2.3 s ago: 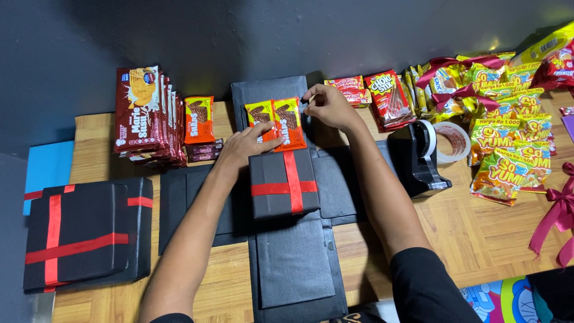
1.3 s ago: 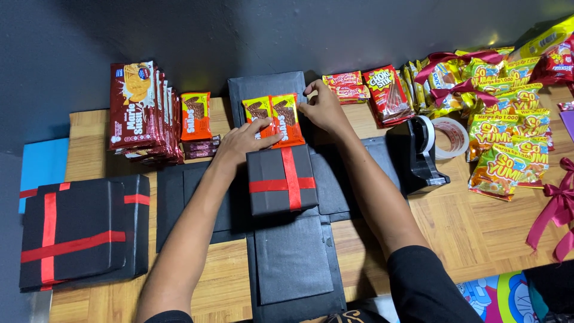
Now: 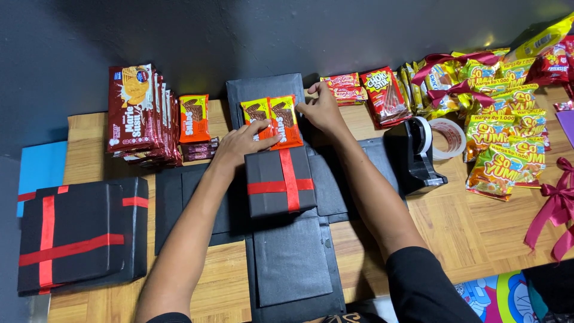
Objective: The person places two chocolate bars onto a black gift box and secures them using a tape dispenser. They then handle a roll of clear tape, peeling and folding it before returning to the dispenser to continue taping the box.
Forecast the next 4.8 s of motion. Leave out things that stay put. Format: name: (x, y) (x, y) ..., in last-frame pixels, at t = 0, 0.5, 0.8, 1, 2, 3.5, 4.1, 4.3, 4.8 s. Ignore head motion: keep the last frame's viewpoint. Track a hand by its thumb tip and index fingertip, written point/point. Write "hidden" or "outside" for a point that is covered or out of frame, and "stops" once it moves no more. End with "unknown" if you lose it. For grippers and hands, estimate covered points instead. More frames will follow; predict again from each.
right hand: (302, 108)/(309, 94) (300, 111)/(310, 95) (301, 110)/(309, 94) (302, 111)/(310, 94) (301, 107)/(311, 93) (308, 107)/(312, 92) (430, 155)/(432, 150) (438, 171)/(440, 167) (439, 169)/(436, 165)

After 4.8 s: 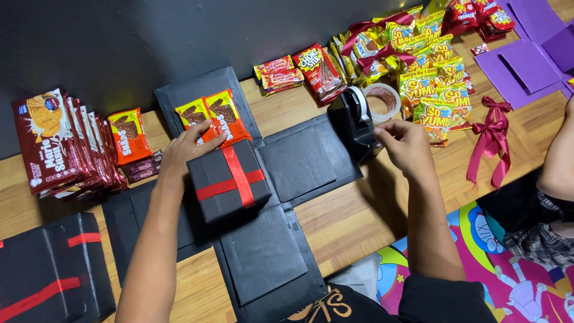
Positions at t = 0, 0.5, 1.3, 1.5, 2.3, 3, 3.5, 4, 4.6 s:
strip of clear tape: hidden (379, 138) (379, 147) (379, 146) (354, 178) (202, 118) (184, 126) (177, 120) (178, 119)
left hand: (217, 152)/(223, 137) (217, 152)/(224, 137) (217, 154)/(222, 137) (213, 151)/(218, 136) (217, 149)/(221, 130) (187, 122)/(188, 114) (172, 121)/(173, 121) (167, 122)/(167, 122) (172, 121)/(172, 122)
right hand: (376, 132)/(373, 129) (383, 149)/(389, 140) (380, 149)/(379, 149) (379, 150)/(379, 149) (360, 179)/(356, 172) (213, 121)/(197, 103) (197, 127)/(182, 103) (196, 140)/(183, 115) (195, 139)/(184, 114)

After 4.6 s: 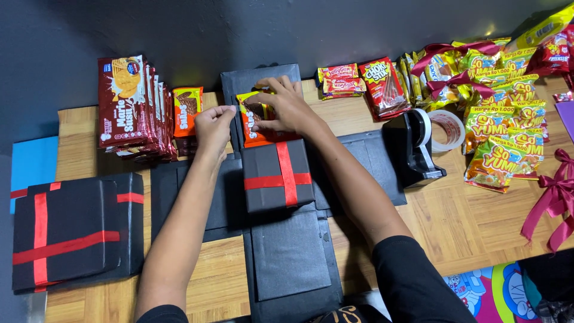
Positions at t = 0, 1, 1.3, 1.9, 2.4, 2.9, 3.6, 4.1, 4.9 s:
left hand: (235, 107)/(235, 108) (235, 112)/(234, 111) (236, 112)/(234, 111) (237, 112)/(233, 112) (236, 110)/(229, 109) (236, 120)/(225, 111) (238, 124)/(235, 106) (231, 136)/(238, 117) (228, 145)/(237, 114)
right hand: (252, 128)/(248, 102) (252, 128)/(244, 110) (251, 129)/(244, 111) (251, 128)/(243, 109) (251, 129)/(243, 109) (251, 129)/(243, 109) (249, 129)/(242, 108) (250, 130)/(242, 109) (296, 105)/(297, 104)

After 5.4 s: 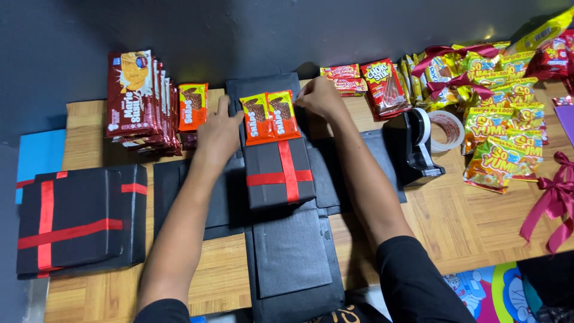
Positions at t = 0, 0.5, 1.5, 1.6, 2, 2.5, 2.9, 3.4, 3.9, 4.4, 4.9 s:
left hand: (231, 134)/(242, 116) (234, 127)/(230, 111) (228, 118)/(236, 105) (228, 119)/(235, 106) (226, 121)/(234, 104) (228, 125)/(237, 111) (228, 121)/(238, 109) (232, 113)/(234, 107) (230, 114)/(231, 111) (235, 113)/(232, 108) (236, 114)/(233, 109)
right hand: (298, 102)/(297, 103) (304, 99)/(303, 99) (302, 90)/(302, 89) (302, 89)/(302, 89) (303, 90)/(303, 89) (303, 90)/(303, 89) (303, 91)/(302, 89) (303, 90)/(302, 89) (324, 62)/(325, 69) (449, 115)/(449, 113) (419, 133)/(429, 134)

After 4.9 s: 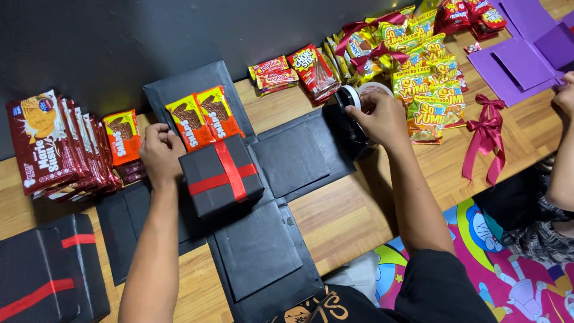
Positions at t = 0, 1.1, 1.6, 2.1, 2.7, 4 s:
white tape roll on black spool: (350, 102) (349, 100) (349, 95) (345, 84) (214, 133) (201, 125)
left hand: (170, 134)/(166, 130) (171, 133)/(167, 128) (171, 133)/(167, 127) (144, 124)/(143, 119) (186, 141)/(171, 126) (178, 139)/(164, 122)
right hand: (349, 110)/(359, 108) (347, 102)/(353, 97) (347, 95)/(354, 85) (354, 75)/(356, 65) (222, 115)/(204, 108) (220, 118)/(218, 105)

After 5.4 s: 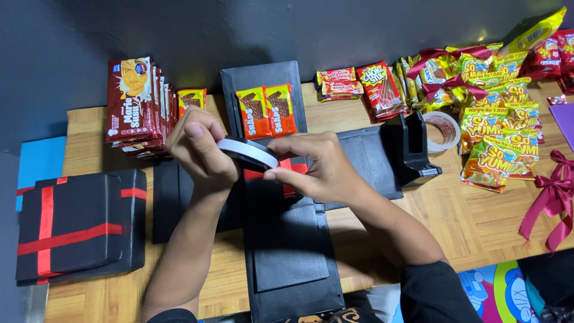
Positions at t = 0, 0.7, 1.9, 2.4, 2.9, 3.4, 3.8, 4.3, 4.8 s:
white tape roll on black spool: (248, 154) (277, 129) (267, 113) (272, 113) (259, 119) (280, 126) (281, 122) (282, 115) (277, 122)
left hand: (191, 124)/(221, 144) (285, 140)/(276, 100) (264, 112)/(258, 109) (278, 131)/(277, 126) (215, 108)/(240, 127) (234, 108)/(261, 127) (243, 117)/(272, 122) (287, 142)/(291, 119) (292, 145)/(288, 132)
right hand: (266, 172)/(261, 152) (304, 129)/(304, 110) (272, 160)/(281, 130) (281, 142)/(284, 127) (332, 105)/(318, 97) (307, 153)/(302, 132) (301, 146)/(302, 129) (297, 135)/(304, 136) (293, 146)/(294, 143)

